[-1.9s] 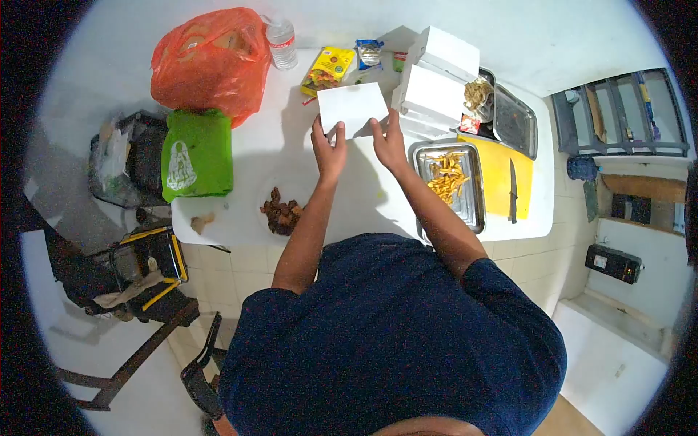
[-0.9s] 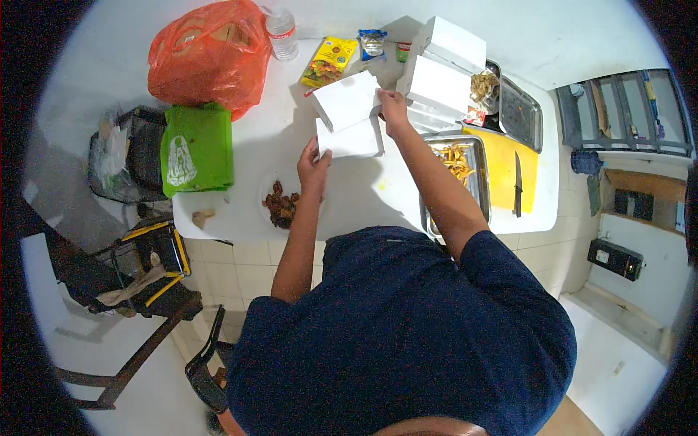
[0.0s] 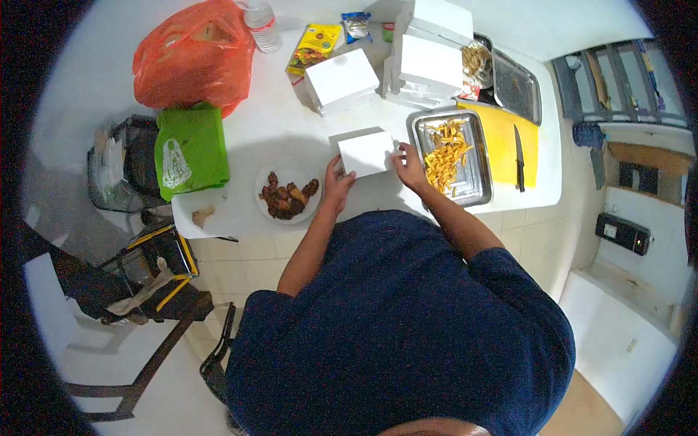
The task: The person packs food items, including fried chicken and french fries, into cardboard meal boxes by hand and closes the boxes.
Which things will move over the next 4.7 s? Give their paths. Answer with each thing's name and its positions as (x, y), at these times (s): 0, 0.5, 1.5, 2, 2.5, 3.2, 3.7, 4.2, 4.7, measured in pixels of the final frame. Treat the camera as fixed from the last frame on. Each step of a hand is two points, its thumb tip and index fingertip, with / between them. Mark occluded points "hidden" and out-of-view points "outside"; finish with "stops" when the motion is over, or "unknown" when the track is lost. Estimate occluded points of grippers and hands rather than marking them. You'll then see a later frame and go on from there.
white cardboard meal box: (366, 154) (388, 165) (407, 172) (410, 170) (405, 169) (388, 158) (389, 168) (390, 166) (386, 162)
left hand: (355, 174)/(341, 157) (380, 188)/(375, 148) (400, 201)/(390, 158) (404, 197)/(394, 157) (395, 183)/(386, 154) (380, 135)/(368, 134) (383, 144)/(380, 139) (382, 181)/(383, 159) (373, 196)/(364, 192)
right hand: (393, 156)/(402, 143) (405, 179)/(413, 171) (405, 184)/(402, 187) (435, 172)/(412, 175) (442, 168)/(410, 173) (407, 183)/(398, 187) (404, 192)/(400, 196) (408, 196)/(405, 204) (446, 194)/(449, 191)

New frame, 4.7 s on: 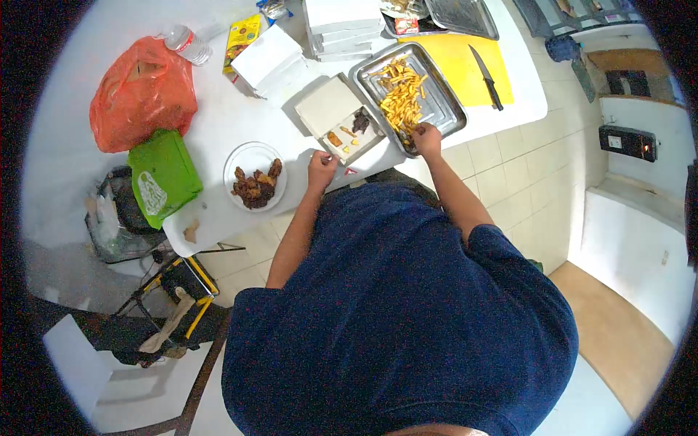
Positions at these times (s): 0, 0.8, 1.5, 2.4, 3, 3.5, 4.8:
left hand: (337, 157)/(328, 157) (333, 155)/(328, 151) (332, 155)/(326, 149) (332, 150)/(327, 144) (333, 149)/(326, 143) (333, 149)/(325, 142) (303, 124)/(305, 110)
right hand: (414, 132)/(416, 129) (406, 126)/(410, 127) (379, 134)/(379, 134) (409, 124)/(411, 122) (406, 130)/(409, 129) (381, 119)/(383, 118) (365, 104)/(357, 92)

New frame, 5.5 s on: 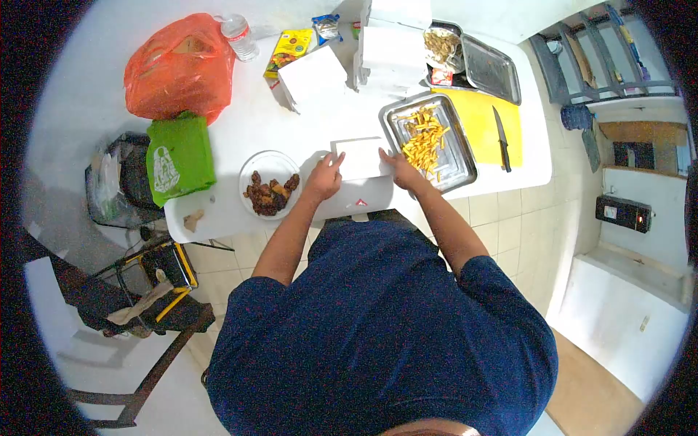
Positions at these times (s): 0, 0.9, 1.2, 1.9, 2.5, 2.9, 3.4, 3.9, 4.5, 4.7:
white cardboard meal box: (361, 159) (347, 145) (371, 103) (398, 38) (396, 43) (366, 94) (342, 156) (347, 155) (336, 152) (319, 148)
white cardboard meal box: (394, 49) (394, 49) (394, 49) (392, 66) (389, 72) (349, 125) (320, 172) (319, 168) (335, 178) (335, 178)
left hand: (338, 174)/(343, 154) (342, 156)/(328, 146) (357, 117)/(344, 105) (379, 52)/(364, 38) (377, 59)/(363, 44) (328, 110)/(327, 103) (317, 181)/(297, 161) (312, 183)/(298, 157) (314, 166)/(302, 153) (308, 161)/(297, 150)
right hand: (394, 173)/(379, 149) (368, 164)/(379, 138) (393, 123)/(409, 106) (417, 60)/(433, 52) (417, 65)/(434, 54) (397, 107)/(406, 87) (373, 160)/(374, 147) (378, 162)/(379, 150) (365, 162)/(368, 148) (350, 157)/(354, 143)

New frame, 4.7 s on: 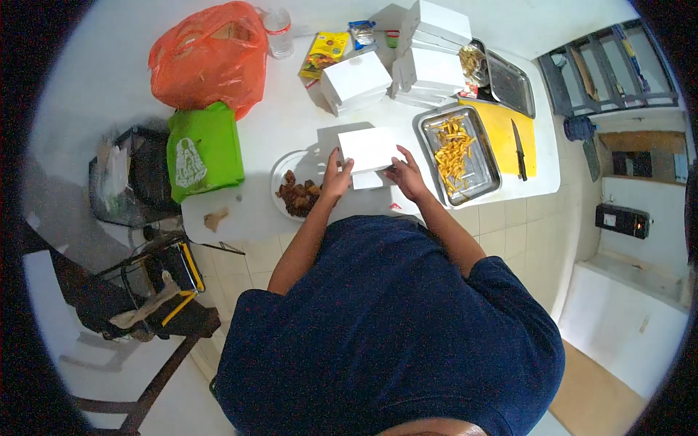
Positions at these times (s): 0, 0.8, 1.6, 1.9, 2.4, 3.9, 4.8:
white cardboard meal box: (368, 149) (361, 151) (320, 137) (286, 125) (280, 94) (291, 100) (291, 100)
white cardboard meal box: (371, 180) (374, 177) (333, 159) (298, 146) (291, 138) (401, 168) (400, 168)
left hand: (352, 162)/(338, 151) (348, 166)/(330, 154) (324, 164)/(295, 153) (284, 157)/(264, 144) (273, 157)/(262, 148) (387, 195)/(390, 151) (403, 197)/(389, 156)
right hand: (394, 161)/(396, 147) (393, 154)/(395, 158) (342, 136)/(347, 125) (308, 123)/(314, 115) (301, 92)/(306, 90) (410, 176)/(423, 160) (408, 182)/(419, 175)

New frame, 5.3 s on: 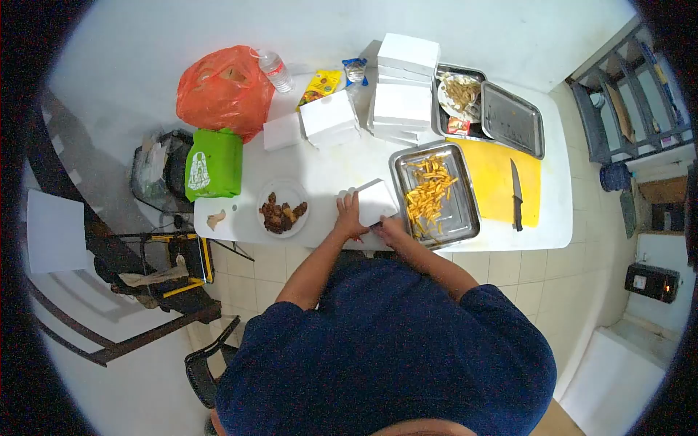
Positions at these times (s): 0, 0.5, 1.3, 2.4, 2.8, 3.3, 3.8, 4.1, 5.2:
white cardboard meal box: (374, 203) (374, 202) (369, 201) (362, 186) (363, 185) (360, 184) (365, 187) (371, 192) (371, 189)
left hand: (368, 230)/(354, 192) (366, 230)/(354, 190) (360, 221)/(354, 193) (333, 169)/(326, 173) (345, 188)/(323, 175) (356, 217)/(331, 197) (358, 225)/(339, 199) (358, 228)/(345, 202) (358, 223)/(352, 208)
right hand: (380, 215)/(379, 213) (380, 213)/(377, 210) (385, 194)/(373, 202) (388, 211)/(383, 214) (387, 210)/(385, 212) (387, 214)/(386, 219) (425, 209)/(427, 205) (430, 198)/(433, 191) (396, 216)/(395, 210)

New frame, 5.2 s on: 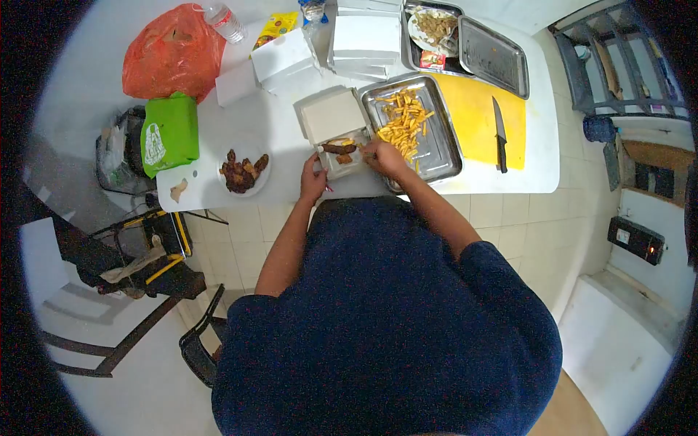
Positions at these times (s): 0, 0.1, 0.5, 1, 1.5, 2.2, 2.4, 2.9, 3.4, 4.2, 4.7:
white cardboard meal box: (337, 131) (337, 131) (337, 130) (336, 131) (337, 131) (338, 131) (336, 131) (330, 131) (335, 143) (335, 144) (332, 151)
left hand: (326, 170)/(318, 154) (328, 169)/(319, 155) (327, 169)/(319, 154) (327, 170)/(318, 155) (326, 170)/(318, 154) (324, 168)/(316, 152) (322, 155)/(311, 140) (301, 132)/(299, 114) (305, 157)/(309, 137) (321, 169)/(313, 146) (316, 167)/(314, 160)
right hand: (367, 158)/(365, 152) (370, 156)/(368, 150) (411, 137)/(412, 134) (421, 133)/(426, 133) (393, 134)/(396, 133) (367, 139)/(370, 133) (365, 121)/(373, 112) (357, 118)/(356, 104) (366, 140)/(357, 124) (362, 160)/(363, 137) (358, 163)/(361, 156)

